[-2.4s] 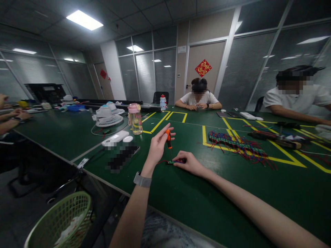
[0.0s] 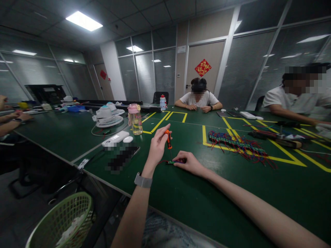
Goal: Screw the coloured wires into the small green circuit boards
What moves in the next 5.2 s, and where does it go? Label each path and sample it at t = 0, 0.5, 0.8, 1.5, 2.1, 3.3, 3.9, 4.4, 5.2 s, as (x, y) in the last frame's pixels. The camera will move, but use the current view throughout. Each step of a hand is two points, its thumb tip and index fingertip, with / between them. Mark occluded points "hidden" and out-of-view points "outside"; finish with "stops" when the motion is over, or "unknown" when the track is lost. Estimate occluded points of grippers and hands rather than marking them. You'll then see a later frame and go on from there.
orange and black screwdriver: (169, 141) (168, 143) (168, 141) (169, 142) (169, 141) (169, 140) (161, 143) (161, 142) (161, 160)
left hand: (169, 134)/(171, 126) (171, 136)/(171, 127) (170, 135)/(170, 126) (172, 136)/(172, 128) (170, 135)/(170, 126) (171, 137)/(171, 127) (164, 135)/(158, 128) (169, 139)/(167, 133) (168, 165)/(171, 162)

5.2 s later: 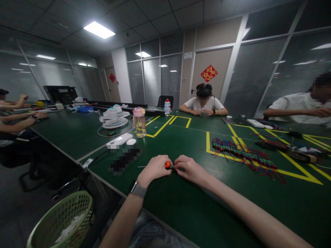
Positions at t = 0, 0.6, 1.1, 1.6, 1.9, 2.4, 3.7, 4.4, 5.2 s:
orange and black screwdriver: (162, 165) (157, 154) (160, 154) stops
small green circuit board with coloured wires: (173, 167) (172, 167) (232, 183) (238, 184) (237, 184) (262, 164) (288, 172) (276, 170) (276, 170)
small green circuit board with coloured wires: (216, 144) (216, 144) (216, 144) (216, 144) (216, 144) (216, 144) (216, 144) (216, 143) (203, 144)
left hand: (169, 171)/(173, 168) (164, 151)/(167, 146) (166, 150)/(168, 147) (166, 150)/(168, 149) stops
right hand: (177, 169)/(174, 172) (175, 167)/(174, 168) (230, 179)/(230, 181) (237, 183)/(237, 186) (237, 185)/(235, 187) (261, 167)/(254, 165) (279, 154)/(280, 160) (218, 146)/(214, 145) (204, 147)/(201, 143)

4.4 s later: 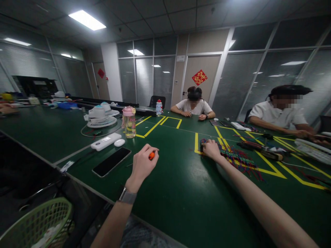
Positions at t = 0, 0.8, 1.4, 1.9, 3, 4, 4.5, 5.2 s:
orange and black screwdriver: (150, 157) (150, 157) hidden hidden (161, 153) stops
small green circuit board with coloured wires: (203, 144) (191, 145) (161, 174) (160, 179) stops
left hand: (157, 152)/(158, 152) (157, 152)/(158, 152) (158, 135)/(163, 133) (158, 141)/(162, 144) (167, 145)/(167, 143) (164, 145)/(168, 143) stops
right hand: (205, 146)/(202, 146) (192, 148)/(189, 143) (167, 177)/(164, 171) (164, 183)/(161, 174) (164, 182)/(161, 181) (162, 182)/(160, 181) (164, 180)/(161, 178) (163, 179)/(161, 178)

